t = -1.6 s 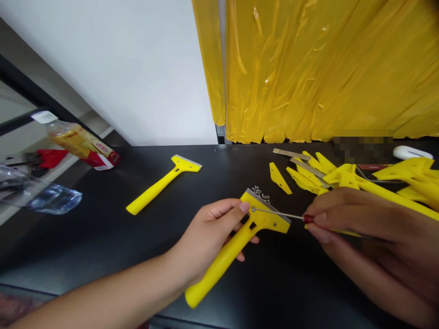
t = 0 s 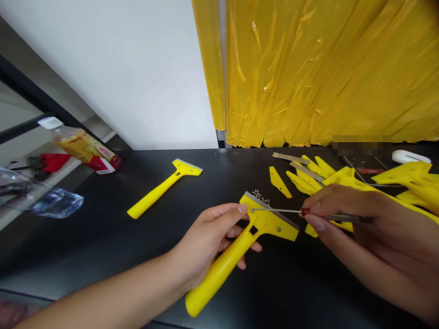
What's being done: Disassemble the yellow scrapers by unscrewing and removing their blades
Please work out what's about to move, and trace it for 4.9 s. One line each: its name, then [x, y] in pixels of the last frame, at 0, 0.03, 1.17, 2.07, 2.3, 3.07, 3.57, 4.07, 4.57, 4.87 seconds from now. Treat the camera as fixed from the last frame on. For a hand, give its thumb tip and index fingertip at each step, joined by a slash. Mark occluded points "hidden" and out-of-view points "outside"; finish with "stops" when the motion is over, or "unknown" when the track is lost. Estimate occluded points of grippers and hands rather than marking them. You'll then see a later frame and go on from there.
small screwdriver: [307, 213] [307, 213] [303, 222] [299, 229] [298, 230] [302, 224] [300, 223] [297, 224] [301, 217] [297, 218]
left hand: [250, 205]/[257, 217] [250, 206]/[257, 217] [254, 210]/[261, 219] [256, 208]/[252, 221] [254, 206]/[247, 220] [255, 208]/[247, 221] [254, 206]/[246, 220] [254, 206]/[246, 220] [251, 209]/[248, 207] [246, 208]/[253, 206]
right hand: [309, 226]/[305, 218] [309, 226]/[305, 218] [312, 232]/[304, 238] unknown

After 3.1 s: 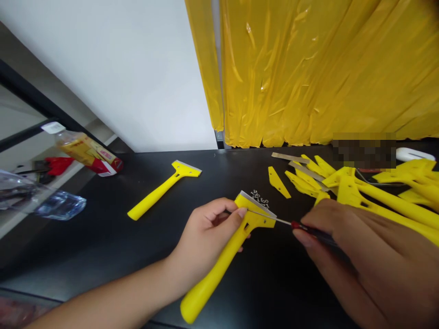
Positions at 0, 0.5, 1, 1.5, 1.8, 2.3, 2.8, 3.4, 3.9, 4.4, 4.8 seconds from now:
yellow scraper with blade: [231, 249] [229, 250] [229, 250] [228, 246] [228, 243] [224, 244] [207, 226] [187, 186] [181, 193] stops
small screwdriver: [297, 226] [295, 224] [293, 225] [297, 218] [293, 219] [285, 217] [303, 188] hidden hidden hidden hidden
yellow scraper handle: hidden hidden hidden hidden [380, 236] [380, 236] [380, 236] [380, 236] [349, 179] [333, 150] [269, 169]
left hand: [252, 209]/[245, 223] [250, 207]/[243, 221] [250, 208]/[243, 221] [247, 210]/[245, 208] [243, 209]/[249, 207] [238, 205]/[247, 197] [231, 196]/[231, 186] [199, 181]/[198, 163] [237, 206]/[243, 186] [244, 214]/[255, 199] [265, 255]/[240, 171]
right hand: [302, 230]/[298, 228] [299, 229]/[300, 224] [299, 231]/[298, 225] [296, 224]/[294, 220] [292, 223]/[316, 251] [281, 226]/[279, 234] [297, 200]/[291, 200] unknown

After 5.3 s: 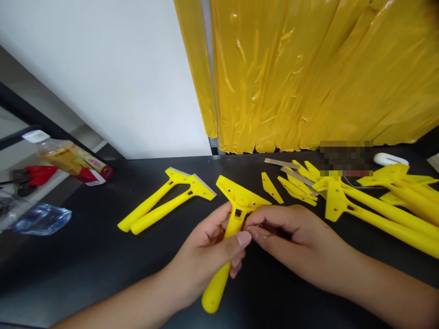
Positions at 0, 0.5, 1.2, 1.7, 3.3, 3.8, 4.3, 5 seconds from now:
small screwdriver: [269, 228] hidden hidden hidden [293, 240] stops
yellow scraper handle: [231, 233] [240, 292] [223, 260] [222, 256] [218, 244] [216, 249] [216, 250] [220, 251]
left hand: [254, 232]/[253, 226] [271, 288]/[292, 249] [238, 215]/[255, 230] [236, 211]/[243, 233] [232, 205]/[239, 231] [230, 201]/[229, 227] [235, 206]/[233, 226] [238, 210]/[236, 228]
right hand: [247, 231]/[246, 251] outside [299, 175]/[280, 178] [286, 183]/[272, 179] unknown

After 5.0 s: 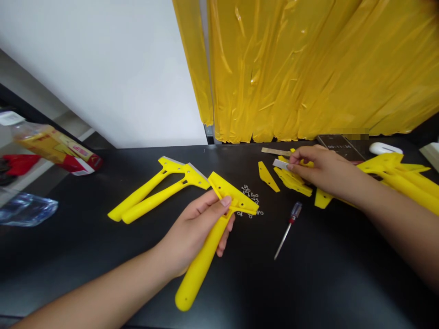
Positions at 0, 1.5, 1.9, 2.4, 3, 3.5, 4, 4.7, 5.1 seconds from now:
yellow scraper handle: [214, 237] [225, 253] [225, 258] [227, 260] [220, 274] [210, 249] [212, 252] stops
metal scraper blade: [290, 168] [263, 218] [260, 219] [261, 219] [253, 223] [239, 203] [243, 209] stops
yellow blade cover plate: [268, 177] [268, 177] [268, 177] [268, 177] [268, 177] [267, 177] [275, 182] stops
left hand: [234, 196]/[231, 215] [249, 219]/[246, 238] [256, 225]/[249, 247] [255, 226]/[249, 251] [258, 228]/[251, 250] [236, 197]/[230, 229] [239, 204]/[234, 230] stops
right hand: [288, 165]/[292, 167] [257, 214]/[263, 220] [255, 214]/[263, 222] [256, 216]/[267, 225] [258, 233]/[267, 249] [270, 189]/[262, 182] [272, 186]/[268, 175] [275, 185]/[272, 181] [274, 184]/[279, 188]

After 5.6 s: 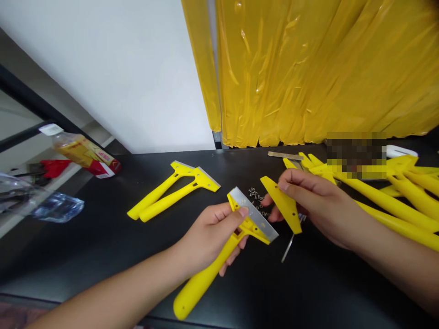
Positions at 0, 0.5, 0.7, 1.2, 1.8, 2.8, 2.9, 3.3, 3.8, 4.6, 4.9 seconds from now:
yellow scraper handle: [226, 251] [228, 255] [229, 256] [230, 258] [232, 259] [225, 230] [218, 228] [230, 213] [233, 240] [223, 233] [225, 236]
metal scraper blade: [254, 214] [258, 219] [259, 219] [258, 211] [261, 213] [280, 232] [277, 226] [270, 193] [260, 194] [243, 189] [246, 191]
yellow blade cover plate: [283, 204] [273, 206] [258, 217] [255, 219] [257, 222] [272, 234] [269, 231] [265, 202] [258, 202] [240, 197] [243, 200]
left hand: [252, 207]/[247, 231] [255, 209]/[252, 235] [255, 212]/[251, 238] [260, 221]/[254, 235] [265, 230]/[256, 235] [246, 232]/[257, 214] [248, 227]/[255, 209] [250, 221]/[241, 166] [260, 207]/[260, 228] [244, 201]/[241, 220] [247, 204]/[243, 221]
right hand: [276, 181]/[280, 194] [268, 206]/[260, 198] [260, 216]/[268, 224] [253, 221]/[271, 227] [252, 220]/[269, 227] [263, 212]/[266, 233] [261, 223]/[264, 234] [267, 228]/[279, 225] [267, 211]/[278, 221] [274, 214]/[271, 220] [270, 211]/[274, 219]

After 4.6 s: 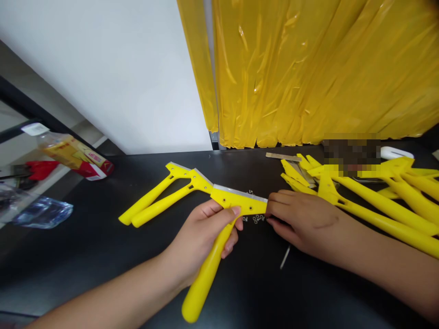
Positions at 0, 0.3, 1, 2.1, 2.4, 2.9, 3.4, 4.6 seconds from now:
small screwdriver: [288, 249] [288, 249] [288, 249] [288, 249] [288, 249] [298, 234] [317, 229] [293, 219]
metal scraper blade: [241, 193] [244, 196] [244, 195] [239, 194] [235, 190] [235, 192] [227, 187] [230, 189]
yellow blade cover plate: [238, 203] [242, 206] [241, 207] [236, 204] [233, 201] [233, 202] [226, 196] [228, 198]
left hand: [242, 206]/[239, 226] [245, 209]/[241, 228] [245, 211]/[242, 229] [247, 207]/[238, 228] [241, 207]/[236, 226] [242, 208]/[235, 225] [236, 202]/[231, 218] [238, 203]/[233, 219]
right hand: [273, 218]/[270, 224] [268, 216]/[273, 223] [276, 196]/[267, 217] [269, 204]/[272, 218] [268, 220]/[265, 221] [311, 225]/[298, 228] [318, 229]/[315, 221] [289, 223]/[280, 221]

